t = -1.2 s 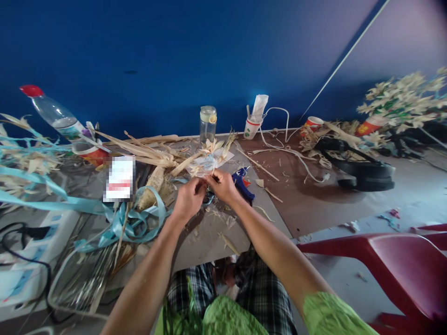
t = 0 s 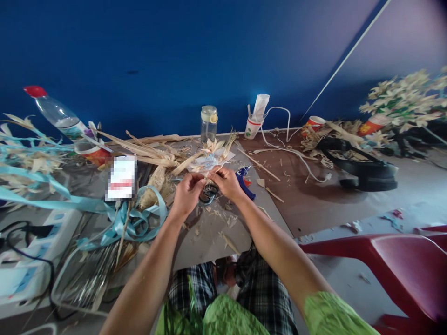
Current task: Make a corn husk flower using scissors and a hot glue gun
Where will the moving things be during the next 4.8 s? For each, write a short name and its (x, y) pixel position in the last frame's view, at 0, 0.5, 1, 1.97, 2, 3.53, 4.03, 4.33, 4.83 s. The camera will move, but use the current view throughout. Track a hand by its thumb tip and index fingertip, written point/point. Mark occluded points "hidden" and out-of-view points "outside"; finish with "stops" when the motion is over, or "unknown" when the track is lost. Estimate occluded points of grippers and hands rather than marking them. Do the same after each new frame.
small bunch of corn husk petals: (211, 173) (211, 173) (210, 174) (218, 167) (219, 167) (210, 171) stops
left hand: (205, 179)/(203, 180) (205, 181)/(203, 181) (204, 180)/(204, 186) (186, 183)/(190, 180) (189, 183)/(192, 182) (208, 181)/(206, 180) (208, 181)/(208, 176) (212, 183)/(212, 177) (209, 182)/(211, 180)
right hand: (206, 173)/(211, 179) (206, 174)/(210, 179) (205, 174)/(209, 181) (213, 167)/(216, 175) (213, 166)/(216, 175) (206, 174)/(208, 180) stops

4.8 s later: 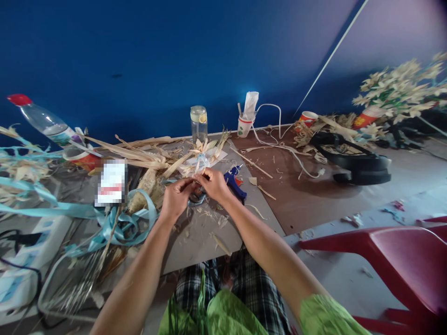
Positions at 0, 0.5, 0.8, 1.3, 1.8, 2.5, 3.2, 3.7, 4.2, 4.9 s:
left hand: (197, 183)/(199, 181) (194, 185)/(199, 183) (193, 187)/(197, 186) (196, 183)/(192, 180) (198, 183)/(196, 182) (193, 183)/(190, 180) (191, 179)/(187, 178) (192, 179)/(191, 175) (192, 179)/(190, 178) (197, 181)/(197, 182)

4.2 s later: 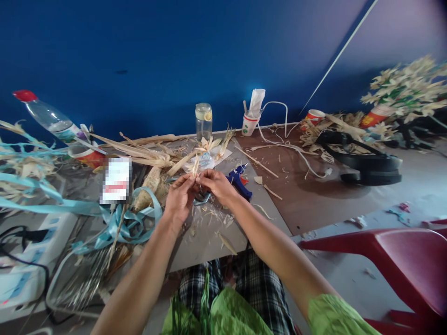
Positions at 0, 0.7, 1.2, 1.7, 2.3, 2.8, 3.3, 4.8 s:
small bunch of corn husk petals: (196, 167) (204, 170) (203, 169) (204, 170) (183, 162) (159, 164) (160, 164) (148, 163)
left hand: (198, 177)/(196, 176) (203, 179)/(203, 181) (202, 182)/(202, 186) (202, 185)/(202, 188) (186, 175)/(184, 175) (162, 169)/(159, 172) (167, 170)/(163, 172) (154, 170)/(151, 172)
right hand: (197, 179)/(202, 180) (200, 175)/(204, 178) (200, 175)/(204, 181) (200, 176)/(204, 183) (207, 170)/(206, 172) (194, 192)/(190, 171) (205, 172)/(201, 174) (219, 163)/(216, 169)

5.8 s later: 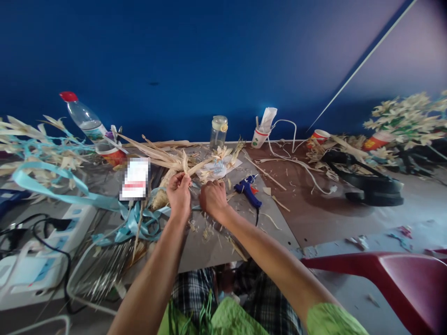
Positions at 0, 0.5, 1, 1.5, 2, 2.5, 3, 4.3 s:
small bunch of corn husk petals: (185, 165) (197, 166) (193, 166) (184, 164) stops
left hand: (189, 174)/(187, 175) (199, 177)/(197, 178) (196, 175)/(193, 175) (188, 173)/(187, 175) stops
right hand: (202, 194)/(204, 194) (206, 178)/(206, 182) (225, 178)/(217, 172) (221, 176)/(216, 174) (230, 170)/(227, 167) (229, 168)/(228, 176) (213, 180)/(211, 179) (199, 194)/(199, 196)

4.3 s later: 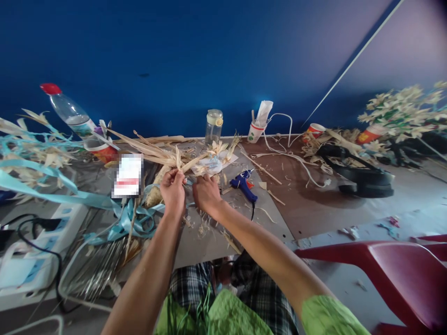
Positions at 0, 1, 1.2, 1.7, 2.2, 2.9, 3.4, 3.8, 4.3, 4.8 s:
small bunch of corn husk petals: (178, 160) (188, 162) (192, 164) (197, 165) (197, 165) (199, 166) (202, 167) (207, 167) stops
left hand: (182, 171)/(181, 172) (191, 173)/(190, 176) (195, 174)/(193, 175) (201, 176)/(198, 176) (200, 177)/(197, 177) (201, 179)/(198, 179) (201, 175)/(199, 178) (206, 178)/(205, 182) stops
right hand: (194, 190)/(194, 192) (200, 174)/(202, 175) (195, 175)/(199, 170) (198, 175)/(203, 163) (200, 175)/(204, 166) (198, 176)/(200, 173) (204, 173)/(203, 174) (205, 173)/(206, 179) stops

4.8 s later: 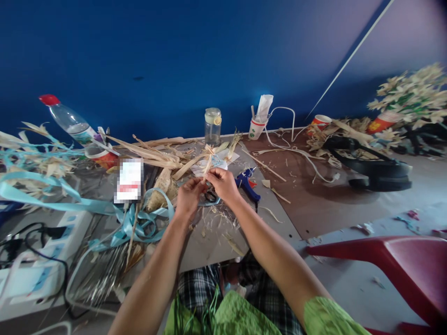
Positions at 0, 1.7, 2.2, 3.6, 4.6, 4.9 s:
small bunch of corn husk petals: (207, 167) (207, 170) (204, 173) (193, 170) (182, 169) (185, 169)
black-handled scissors: (209, 195) (209, 195) (209, 195) (210, 190) (209, 185) (212, 179)
left hand: (207, 180)/(207, 181) (205, 180)/(204, 179) (209, 186)/(206, 180) (196, 171)/(189, 171) (187, 169)/(179, 171) (186, 168)/(179, 171)
right hand: (205, 174)/(206, 180) (206, 177)/(210, 183) (209, 170)/(208, 184) (215, 191)/(210, 186) (214, 189)/(213, 175) (213, 183)/(212, 170)

